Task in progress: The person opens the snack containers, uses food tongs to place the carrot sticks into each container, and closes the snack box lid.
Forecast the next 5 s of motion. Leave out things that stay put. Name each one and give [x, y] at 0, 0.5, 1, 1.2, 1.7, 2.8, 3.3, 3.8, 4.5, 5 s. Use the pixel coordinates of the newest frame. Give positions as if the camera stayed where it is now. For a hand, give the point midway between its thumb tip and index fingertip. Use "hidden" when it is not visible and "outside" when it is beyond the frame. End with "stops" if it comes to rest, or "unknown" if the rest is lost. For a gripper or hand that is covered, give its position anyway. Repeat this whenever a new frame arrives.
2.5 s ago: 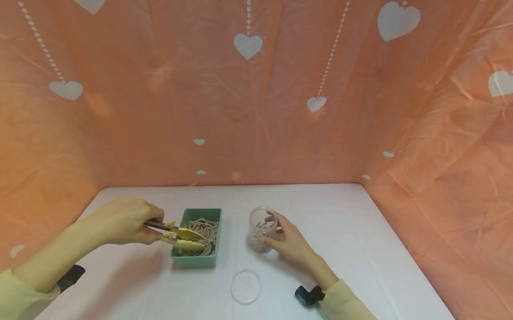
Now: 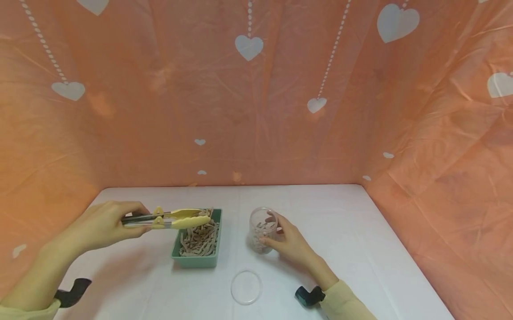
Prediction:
yellow-tipped metal food tongs: [168, 220] [174, 211] [190, 205] [199, 203] [218, 204] [232, 215] [234, 215] [232, 214] [232, 212] [230, 209]
bunch of brownish snack sticks: [204, 216] [213, 206] [230, 200] [238, 198] [257, 199] [267, 214] [267, 215] [265, 218] hidden hidden
left hand: [147, 226] [154, 219] [172, 210] [179, 209] [199, 209] [212, 218] [214, 218] [212, 217] [212, 214] [211, 212]

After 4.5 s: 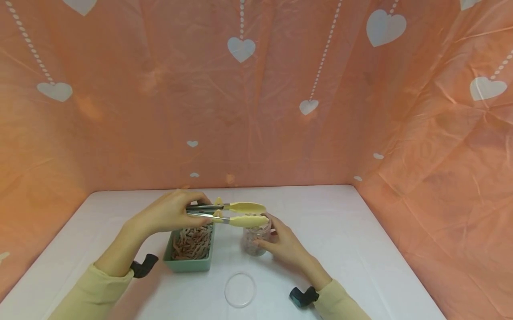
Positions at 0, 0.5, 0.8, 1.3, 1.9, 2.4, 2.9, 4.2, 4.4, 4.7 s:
yellow-tipped metal food tongs: [226, 214] [225, 211] [213, 208] [180, 211] [170, 224] [169, 226] [172, 223] [174, 227] [172, 227] [169, 226]
left hand: [206, 217] [205, 215] [194, 212] [162, 216] [149, 227] [152, 227] [157, 225] [154, 230] [152, 230] [148, 230]

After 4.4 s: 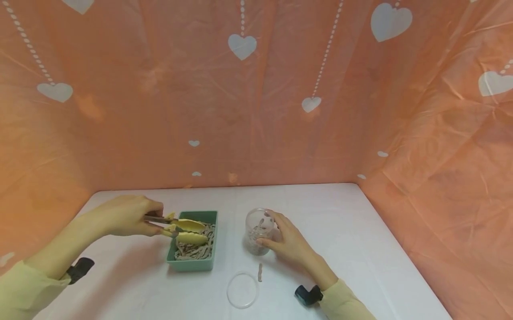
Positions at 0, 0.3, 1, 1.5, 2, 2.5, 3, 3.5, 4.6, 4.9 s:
yellow-tipped metal food tongs: [176, 228] [173, 227] [167, 223] [167, 216] [184, 201] [211, 198] [227, 208] [229, 214] [202, 211] [185, 214]
bunch of brownish snack sticks: hidden [202, 233] [198, 229] [201, 221] [220, 205] [246, 203] [260, 213] [260, 222] hidden hidden
left hand: [156, 231] [152, 231] [147, 227] [147, 221] [163, 207] [191, 205] [208, 213] [210, 218] [184, 217] [166, 220]

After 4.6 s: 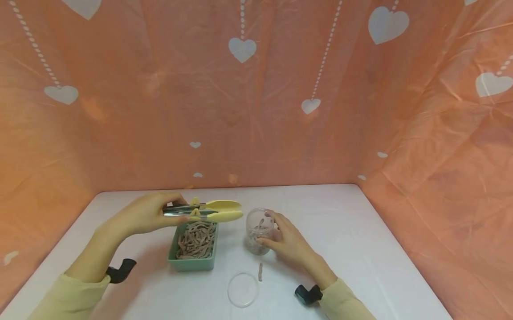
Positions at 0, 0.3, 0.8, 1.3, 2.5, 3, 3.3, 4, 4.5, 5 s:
yellow-tipped metal food tongs: [203, 211] [185, 214] [173, 228] [173, 235] [177, 236] [176, 236] [174, 236] [170, 235] [163, 233] [160, 228]
bunch of brownish snack sticks: hidden hidden hidden hidden hidden [201, 239] [202, 238] [203, 235] [202, 229] [200, 220]
left hand: [185, 217] [167, 219] [154, 232] [154, 237] [160, 240] [159, 239] [156, 240] [152, 239] [144, 238] [140, 234]

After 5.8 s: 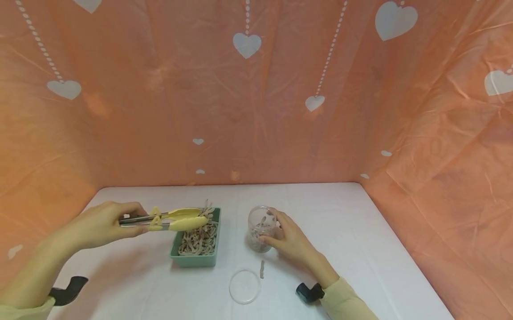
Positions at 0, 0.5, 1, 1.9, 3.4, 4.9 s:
yellow-tipped metal food tongs: [164, 220] [176, 213] [191, 211] [222, 211] [228, 213] [181, 219]
bunch of brownish snack sticks: [206, 213] [217, 205] [232, 203] [262, 202] [267, 218] hidden
left hand: [145, 227] [156, 221] [171, 219] [203, 218] [209, 217] [162, 223]

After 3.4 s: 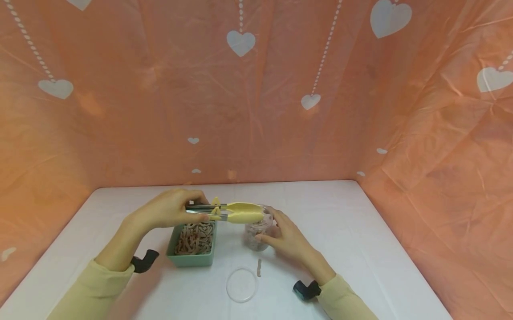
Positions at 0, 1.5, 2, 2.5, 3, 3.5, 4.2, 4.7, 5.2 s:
yellow-tipped metal food tongs: [224, 212] [176, 218] [166, 228] [169, 231] [179, 227] [182, 227] [177, 230] [177, 231] [173, 232]
left hand: [205, 216] [158, 223] [146, 231] [151, 233] [163, 228] [168, 225] [164, 233] [161, 234] [157, 235]

